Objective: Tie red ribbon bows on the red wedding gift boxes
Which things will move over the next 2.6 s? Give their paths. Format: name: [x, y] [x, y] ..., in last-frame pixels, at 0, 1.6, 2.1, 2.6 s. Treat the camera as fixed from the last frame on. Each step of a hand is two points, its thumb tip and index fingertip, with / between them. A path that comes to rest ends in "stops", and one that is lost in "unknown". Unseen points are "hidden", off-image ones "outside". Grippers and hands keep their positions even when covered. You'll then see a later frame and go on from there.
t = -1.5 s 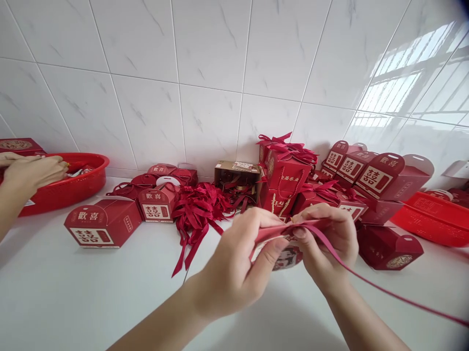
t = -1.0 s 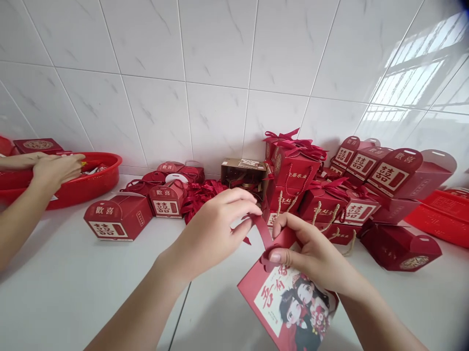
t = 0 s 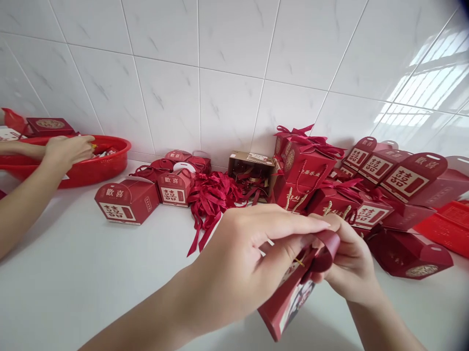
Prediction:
red gift box with cartoon wedding couple: [292, 292] [290, 202] [290, 201] [294, 196]
dark red satin ribbon: [326, 249] [333, 265] [329, 263] [329, 272]
left hand: [305, 240]/[337, 229] [290, 241]/[325, 249] [293, 245]/[337, 233] [302, 251]/[346, 219]
right hand: [317, 272]/[320, 254] [326, 238]/[317, 232] [334, 246]/[320, 249] [327, 251]/[318, 262]

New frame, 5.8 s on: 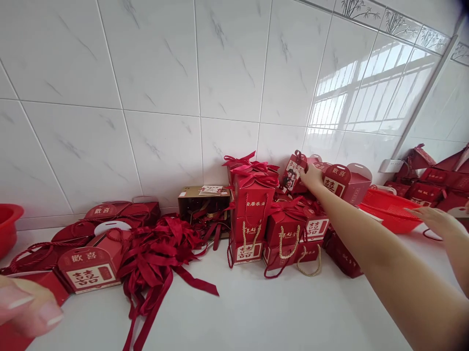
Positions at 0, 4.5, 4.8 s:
red gift box with cartoon wedding couple: [295, 174] [290, 188] [290, 188]
dark red satin ribbon: [299, 155] [293, 167] [293, 167]
red satin ribbon: hidden [279, 340] [246, 334]
right hand: [298, 169]/[303, 168] [235, 301]/[251, 309] [222, 301]/[242, 307]

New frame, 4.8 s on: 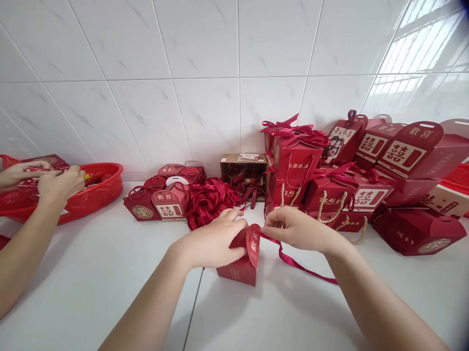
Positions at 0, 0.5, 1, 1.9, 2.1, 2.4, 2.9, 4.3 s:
red gift box with rounded flaps: [240, 255] [242, 258] [240, 262] [241, 255] [251, 256] [257, 257] [259, 262] [261, 267]
red satin ribbon: [284, 255] [283, 257] [279, 257] [262, 240] [269, 239] [277, 249] [283, 258] [285, 262]
left hand: [246, 250]/[243, 246] [253, 244]/[252, 243] [246, 240]/[250, 245] [231, 237]/[224, 242] [240, 232]/[236, 233] [244, 235]/[245, 229] [240, 244]/[248, 230] [246, 235]/[247, 237]
right hand: [264, 232]/[281, 239] [262, 234]/[276, 241] [255, 235]/[265, 247] [305, 199]/[310, 195] [335, 189]/[331, 187] [258, 220]/[262, 229] [255, 230]/[259, 237] [255, 236]/[258, 242]

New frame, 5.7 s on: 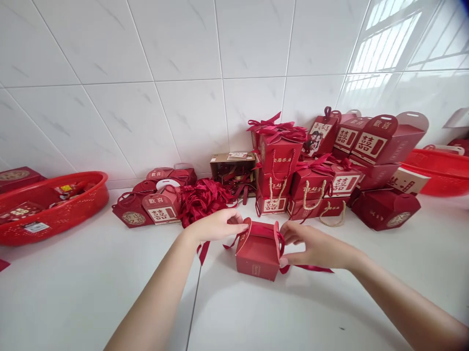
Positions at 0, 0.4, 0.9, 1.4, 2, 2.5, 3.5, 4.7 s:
red gift box with rounded flaps: [259, 252] [263, 261] [260, 263] [256, 262] [257, 278] [258, 285] stops
red satin ribbon: [267, 234] [267, 247] [259, 240] [255, 246] [254, 260] [256, 259] [254, 268] [258, 276]
left hand: [249, 226]/[241, 227] [248, 252]/[238, 259] [229, 231]/[214, 240] [229, 250]/[207, 258] [198, 277]/[190, 283] [222, 300]/[224, 276] [164, 231]/[158, 228] [233, 190]/[237, 182]
right hand: [280, 258]/[280, 241] [290, 268]/[291, 265] [288, 239]/[296, 249] [286, 242]/[299, 255] [317, 254]/[326, 263] [289, 274]/[284, 272] [315, 212]/[312, 216] [290, 167]/[288, 186]

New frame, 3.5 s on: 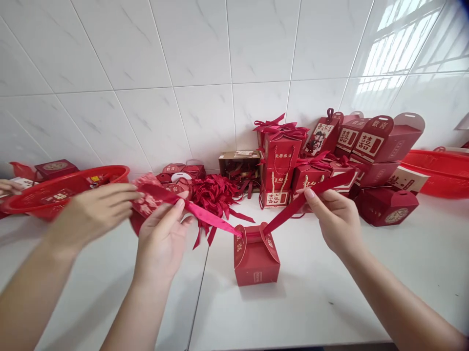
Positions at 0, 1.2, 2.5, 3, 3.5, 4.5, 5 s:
red satin ribbon: [253, 234] [254, 232] [255, 210] [256, 241] [256, 241] [257, 246] [255, 245]
left hand: [185, 201]/[181, 199] [237, 167]/[240, 163] [246, 195]/[246, 171] [189, 253]/[197, 246] [244, 248]/[243, 237] [246, 250]/[228, 262] [226, 246]/[219, 259]
right hand: [304, 192]/[303, 198] [279, 151]/[279, 167] [276, 195]/[259, 191] [322, 236]/[325, 240] [266, 242]/[262, 231] [272, 259]/[271, 263] [291, 252]/[298, 261]

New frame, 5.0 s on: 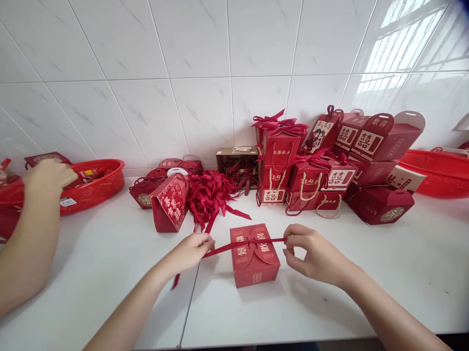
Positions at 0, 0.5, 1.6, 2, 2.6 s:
red gift box with rounded flaps: [254, 255] [260, 275] [256, 269] [254, 273] [254, 268]
red satin ribbon: [250, 242] [257, 241] [254, 252] [254, 258] [253, 252]
left hand: [221, 243]/[213, 255] [244, 246]/[257, 251] [225, 247]/[231, 249] [236, 245]/[229, 258] [230, 239]/[225, 247]
right hand: [286, 249]/[292, 258] [265, 237]/[265, 246] [279, 258]/[286, 266] stops

